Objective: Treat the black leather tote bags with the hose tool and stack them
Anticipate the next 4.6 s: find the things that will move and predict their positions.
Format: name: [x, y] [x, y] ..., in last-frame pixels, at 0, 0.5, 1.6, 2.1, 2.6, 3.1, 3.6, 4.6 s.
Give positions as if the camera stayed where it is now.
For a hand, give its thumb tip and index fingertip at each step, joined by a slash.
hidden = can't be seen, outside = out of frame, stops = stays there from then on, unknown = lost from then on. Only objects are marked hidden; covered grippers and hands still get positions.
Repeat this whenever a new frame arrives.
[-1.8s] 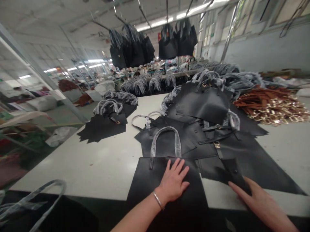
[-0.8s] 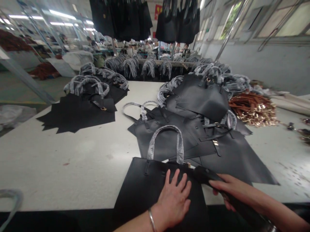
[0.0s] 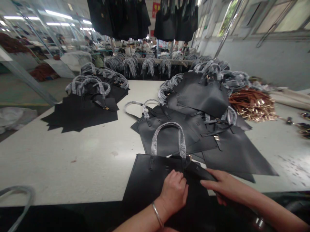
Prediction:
black hose tool with flat nozzle: [203, 174] [198, 174] [161, 162] [142, 156] [142, 159] [142, 159] [155, 156] [152, 166]
black leather tote bag with gold buckle: [167, 189] [168, 191] [165, 192] [166, 182] [166, 182] [166, 182] [165, 182] [167, 184]
left hand: [187, 186]/[188, 183] [187, 188]/[184, 191] [172, 192]/[170, 185] [173, 191]/[168, 186] [173, 190]/[168, 187] [174, 184]/[173, 182] [154, 173]/[157, 169] [136, 162]/[137, 160]
right hand: [201, 181]/[202, 181] [192, 179]/[197, 182] [161, 169]/[161, 165] [137, 161]/[141, 161] [139, 162]/[144, 164] [137, 163]/[143, 164] [152, 163]/[154, 159] [152, 174]/[150, 165]

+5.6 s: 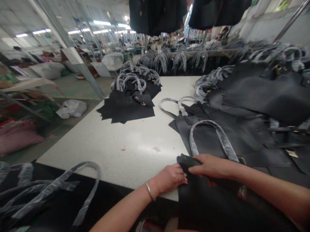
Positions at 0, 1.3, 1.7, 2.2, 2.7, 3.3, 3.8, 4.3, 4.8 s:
black hose tool with flat nozzle: [193, 164] [221, 168] [220, 163] [260, 165] [274, 194] [270, 191] [267, 177] [283, 166] [286, 203]
black leather tote bag with gold buckle: [220, 197] [229, 207] [228, 207] [232, 203] [228, 200] [234, 199] [252, 206] [237, 183] [243, 213]
left hand: [189, 183]/[185, 184] [189, 184]/[185, 184] [190, 184]/[186, 185] [204, 171]/[200, 173] [218, 160]/[220, 162] [227, 147]/[222, 149] [241, 161]/[250, 157] [232, 166]/[244, 165] [240, 182]/[236, 187]
right hand: [193, 171]/[194, 171] [217, 176]/[216, 173] [218, 173]/[212, 159] [257, 174]/[255, 159] [275, 200]/[274, 187] [274, 200]/[269, 186] [275, 187]/[258, 165] [287, 179]/[275, 162] [294, 218]/[275, 189]

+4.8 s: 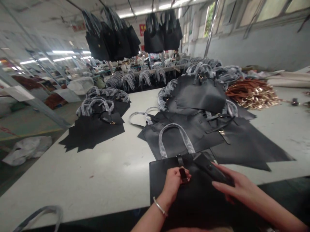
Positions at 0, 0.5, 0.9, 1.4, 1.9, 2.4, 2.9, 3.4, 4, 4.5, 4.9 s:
black hose tool with flat nozzle: [211, 170] [198, 176] [199, 162] [261, 171] [257, 187] [258, 187] [248, 187] [253, 189] [242, 194] [229, 184] [232, 173]
black leather tote bag with gold buckle: [188, 191] [186, 189] [186, 187] [180, 184] [172, 168] [167, 169] stops
left hand: [185, 167]/[187, 172] [190, 178]/[181, 167] [187, 176]/[181, 164] [196, 166]/[196, 154] [208, 165]/[213, 166] [216, 168]/[214, 169] [216, 171]/[218, 171] [215, 182]/[210, 181] [207, 169]/[213, 170] [202, 169]/[206, 163] [198, 165]/[203, 159]
right hand: [211, 178]/[209, 163] [199, 184]/[195, 170] [201, 172]/[200, 161] [259, 179]/[257, 179] [259, 195]/[251, 184] [258, 193]/[251, 182] [246, 192]/[242, 191] [251, 193]/[248, 194] [241, 199]/[238, 199] [225, 186]/[228, 193] [226, 174]/[228, 179]

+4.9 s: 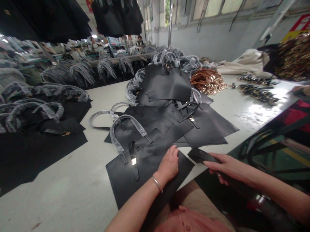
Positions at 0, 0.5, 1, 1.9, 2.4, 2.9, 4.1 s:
black hose tool with flat nozzle: [205, 159] [195, 163] [209, 159] [206, 153] [203, 150] [182, 146] [168, 155]
black leather tote bag with gold buckle: [148, 173] [146, 174] [154, 173] [176, 151] [175, 167] [177, 168] [179, 175]
left hand: [177, 158]/[180, 150] [173, 158]/[178, 149] [151, 142]/[144, 137] [133, 121]/[140, 127] [138, 146]/[139, 142] [177, 172]/[173, 158] [178, 186]/[177, 170]
right hand: [200, 161]/[203, 164] [193, 165]/[196, 169] [212, 169]/[206, 158] unknown

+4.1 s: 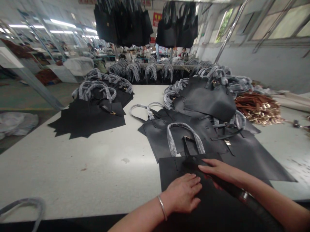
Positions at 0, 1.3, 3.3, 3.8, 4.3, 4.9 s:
black hose tool with flat nozzle: [199, 166] [181, 166] hidden hidden [255, 189] [228, 174]
black leather tote bag with gold buckle: [203, 192] [102, 152] stops
black leather tote bag: [172, 137] [172, 137] [170, 137] [175, 139] [193, 187] [202, 194]
left hand: [202, 202]/[203, 187] [201, 206]/[198, 205] [154, 124]/[146, 120] [158, 127]/[155, 122] [177, 157]/[174, 147] [205, 192]/[206, 178]
right hand: [197, 166]/[198, 169] [179, 167]/[178, 164] unknown

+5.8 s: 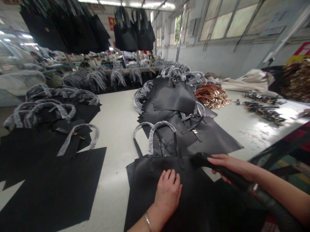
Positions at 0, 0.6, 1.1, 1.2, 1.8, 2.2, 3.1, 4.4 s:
black hose tool with flat nozzle: [207, 161] [203, 148] [188, 166] [183, 164] [168, 166] [162, 166] [167, 182] [155, 196]
black leather tote bag: [173, 195] [173, 195] [173, 195] [173, 195] [173, 195] [173, 195] [176, 211] [168, 220]
left hand: [180, 184]/[180, 175] [181, 183]/[181, 174] [179, 184]/[180, 176] [179, 185]/[179, 176] [187, 191]/[185, 180] [188, 194]/[186, 185] [146, 181]/[145, 187] [129, 179]/[130, 183]
right hand: [205, 158]/[205, 162] [201, 151]/[201, 152] [187, 169]/[185, 168] [182, 167]/[181, 166] [166, 168]/[170, 172] [160, 169]/[160, 165] [171, 197]/[167, 175] [157, 207]/[155, 188]

